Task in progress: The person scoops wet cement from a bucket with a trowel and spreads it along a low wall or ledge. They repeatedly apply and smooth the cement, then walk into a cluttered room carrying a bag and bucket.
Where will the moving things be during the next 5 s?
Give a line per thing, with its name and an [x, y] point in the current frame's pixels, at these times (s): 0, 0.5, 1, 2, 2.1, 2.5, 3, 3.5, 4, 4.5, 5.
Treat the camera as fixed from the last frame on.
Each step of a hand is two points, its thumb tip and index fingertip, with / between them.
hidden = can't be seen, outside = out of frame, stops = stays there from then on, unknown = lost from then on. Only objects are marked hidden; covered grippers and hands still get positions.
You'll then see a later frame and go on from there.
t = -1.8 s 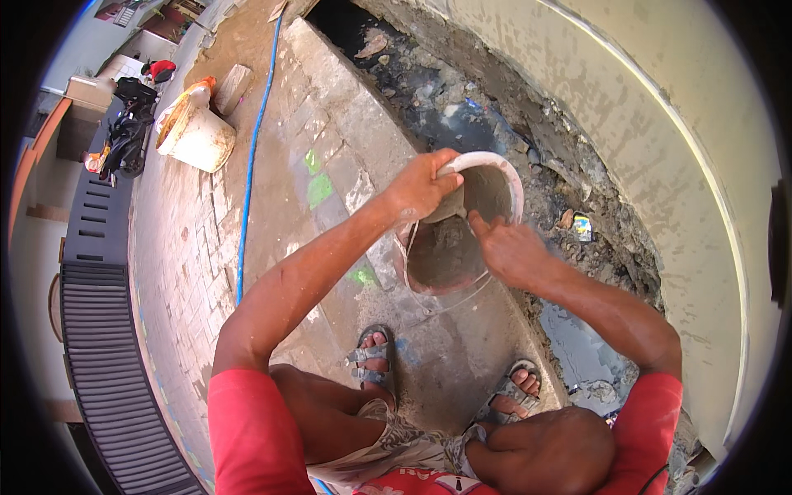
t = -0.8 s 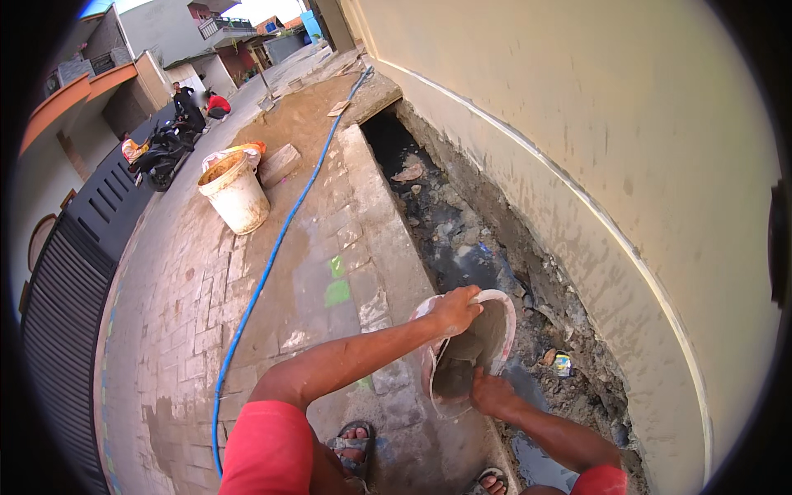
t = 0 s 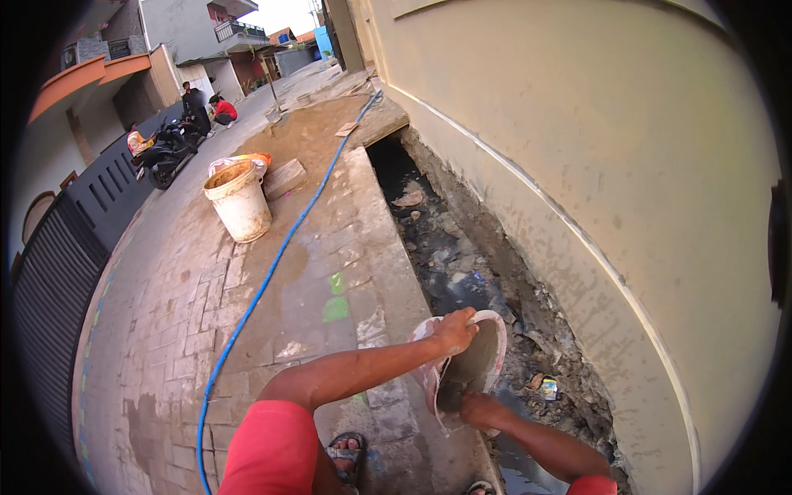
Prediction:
small pink-white cement bucket: [460, 364] [458, 367] [455, 361] [454, 364] [455, 364] [449, 347] [448, 337] [441, 340] [420, 349] [404, 364] [415, 369]
trowel with wooden handle: [460, 398] [455, 388] [463, 370] [479, 372] [480, 371] [475, 350] [449, 374] [423, 378] [490, 396] [516, 458] [498, 466]
left hand: [476, 329]/[473, 320] [468, 332]/[468, 325] [464, 327]/[466, 322] [449, 332]/[462, 317] [448, 332]/[460, 317] [447, 324]/[466, 307] [456, 332]/[484, 313] [447, 322]/[467, 301] [393, 321]/[409, 297] [382, 336]/[393, 313] [401, 340]/[411, 317]
right hand: [465, 415]/[462, 399] [467, 409]/[469, 403] [473, 401]/[475, 389] [514, 376]/[508, 361] [516, 375]/[508, 360] [494, 371]/[493, 353] [458, 386]/[455, 368] [433, 404]/[430, 387] [499, 429]/[502, 411] [525, 480]/[530, 468] [518, 490]/[516, 475]

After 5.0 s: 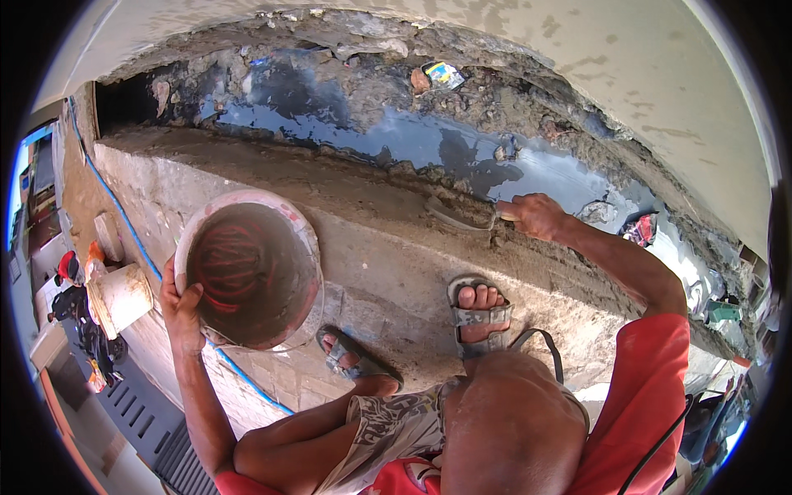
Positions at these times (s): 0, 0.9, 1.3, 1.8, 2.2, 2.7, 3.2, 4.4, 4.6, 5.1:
small pink-white cement bucket: [249, 270] [248, 272] [248, 267] [256, 259] [245, 270] [251, 276] [246, 268] [262, 238] stops
trowel with wooden handle: [473, 213] [466, 193] [464, 226] [400, 225] [264, 228] [286, 247] [287, 246] [265, 182] [307, 213] [317, 211]
left hand: [198, 288]/[185, 249] [201, 291]/[188, 249] [198, 291]/[184, 249] [212, 274]/[196, 236] [195, 261]/[192, 234] [215, 255]/[211, 228] [207, 240]/[207, 216] [213, 187]/[219, 173] [232, 184]/[233, 170] [227, 193]/[227, 178]
right hand: [521, 223]/[502, 206] [508, 199]/[493, 184] [516, 232]/[494, 215] [477, 232]/[454, 201] [291, 259]/[289, 229] [323, 247]/[308, 230] [330, 246]/[315, 228] [322, 180]/[308, 160] [353, 217]/[350, 199] [357, 233]/[370, 215]

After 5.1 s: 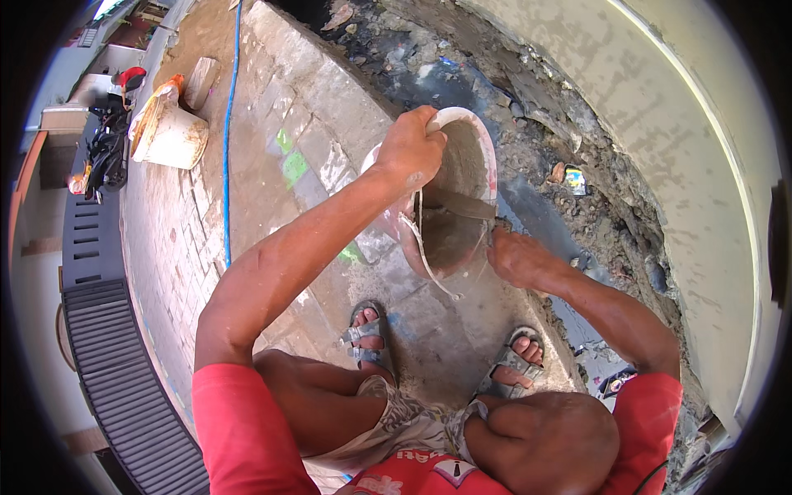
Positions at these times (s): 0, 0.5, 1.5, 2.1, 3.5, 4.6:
small pink-white cement bucket: [438, 193] [436, 200] [432, 208] [432, 206] [415, 187] [391, 177]
trowel with wooden handle: [470, 208] [447, 211] [445, 249] [454, 250] [473, 178] [430, 232]
left hand: [442, 138]/[440, 129] [440, 154]/[440, 140] [422, 169]/[432, 144] [421, 170]/[423, 142] [386, 155]/[410, 120] [406, 135]/[432, 101]
right hand: [492, 245]/[504, 239] [483, 242]/[481, 228] [482, 266]/[482, 260] [475, 266]/[485, 252] [535, 200]/[529, 178] [466, 273]/[469, 253]

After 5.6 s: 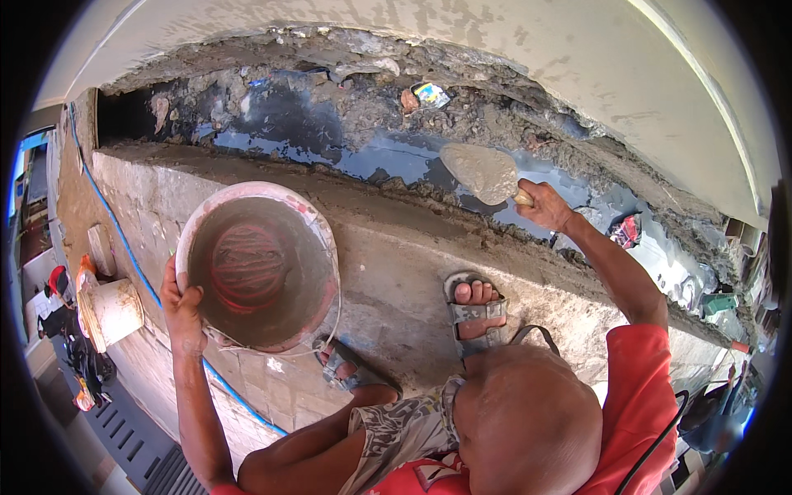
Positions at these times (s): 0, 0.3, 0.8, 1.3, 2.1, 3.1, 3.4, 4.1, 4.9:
small pink-white cement bucket: [257, 267] [254, 266] [254, 267] [255, 267] [252, 268] [212, 288] [244, 281] [256, 285] [251, 273]
trowel with wooden handle: [490, 178] [492, 212] [476, 230] [489, 228] [525, 244] [430, 195] [427, 198] [262, 279] [249, 290]
left hand: [197, 292]/[186, 249] [192, 292]/[183, 249] [192, 290]/[185, 248] [194, 287]/[185, 244] [182, 271]/[177, 259] [196, 316]/[172, 301] [186, 278]/[192, 277] [198, 268]/[213, 250] [188, 245]/[203, 231]
right hand: [516, 211]/[516, 195] [528, 226]/[526, 211] [522, 239]/[516, 226] [542, 229]/[533, 216] [553, 240]/[539, 221] [472, 237]/[475, 219] [468, 249]/[469, 229] [275, 295]/[284, 289] [329, 297]/[286, 275]

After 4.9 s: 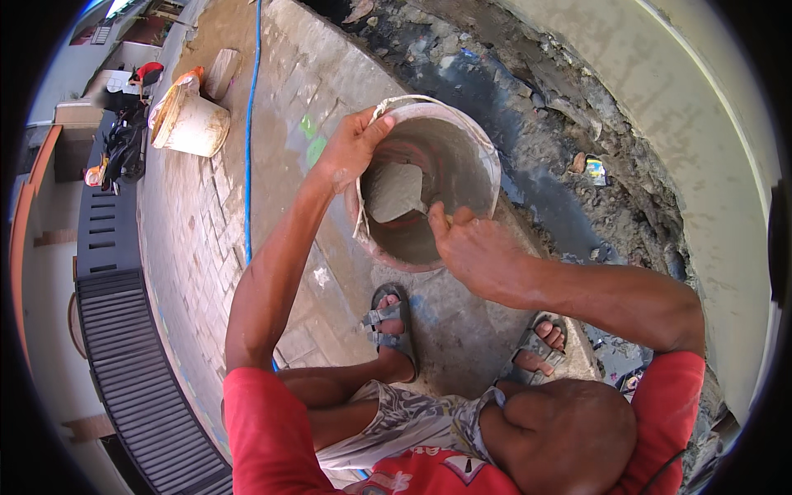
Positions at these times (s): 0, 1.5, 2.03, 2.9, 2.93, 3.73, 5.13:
small pink-white cement bucket: [423, 186] [458, 179] [458, 176] [458, 185] [458, 186] [442, 180] [419, 164]
trowel with wooden handle: [406, 197] [463, 214] [478, 162] [471, 247] [472, 248] [652, 288] [628, 347]
left hand: [394, 118]/[406, 121] [462, 107]/[458, 116] [455, 124]/[462, 117] [437, 154]/[450, 135] [436, 153]/[449, 133] [364, 126]/[372, 104] [354, 140]/[362, 121]
right hand: [469, 254]/[451, 212] [496, 256]/[488, 231] [513, 204]/[509, 182] [503, 286]/[497, 278] [506, 288]/[499, 280] [636, 320]/[634, 311] [639, 360]/[638, 361]

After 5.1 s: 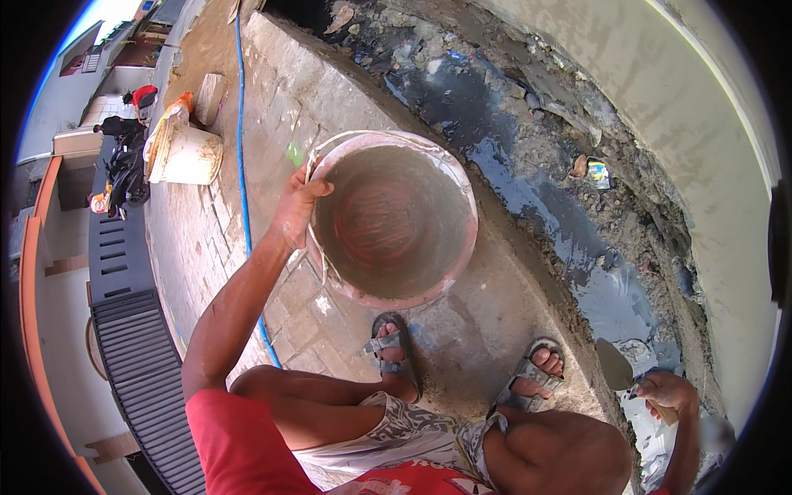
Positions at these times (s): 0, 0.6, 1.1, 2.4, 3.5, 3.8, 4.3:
small pink-white cement bucket: [391, 219] [361, 247] [338, 250] stops
trowel with wooden handle: [625, 376] [358, 250] [326, 269] stops
large stained white bucket: [187, 155] [187, 155] [187, 155] [187, 155] [187, 155] [162, 155] [146, 206]
orange and white cement bag: [174, 115] [174, 115] [174, 115] [174, 115] [174, 115] [173, 129] [157, 127]
left hand: [329, 185]/[337, 162] [324, 246]/[328, 248] [336, 374]/[330, 362] [184, 387]/[193, 389] [159, 178]/[163, 179] [167, 156]/[170, 154] [139, 145]/[142, 141]
right hand: [639, 383]/[638, 383] [418, 297]/[412, 262] [625, 425]/[632, 402] [164, 219]/[178, 212] [178, 184]/[187, 184] [151, 180]/[158, 181] [134, 244]/[142, 250]

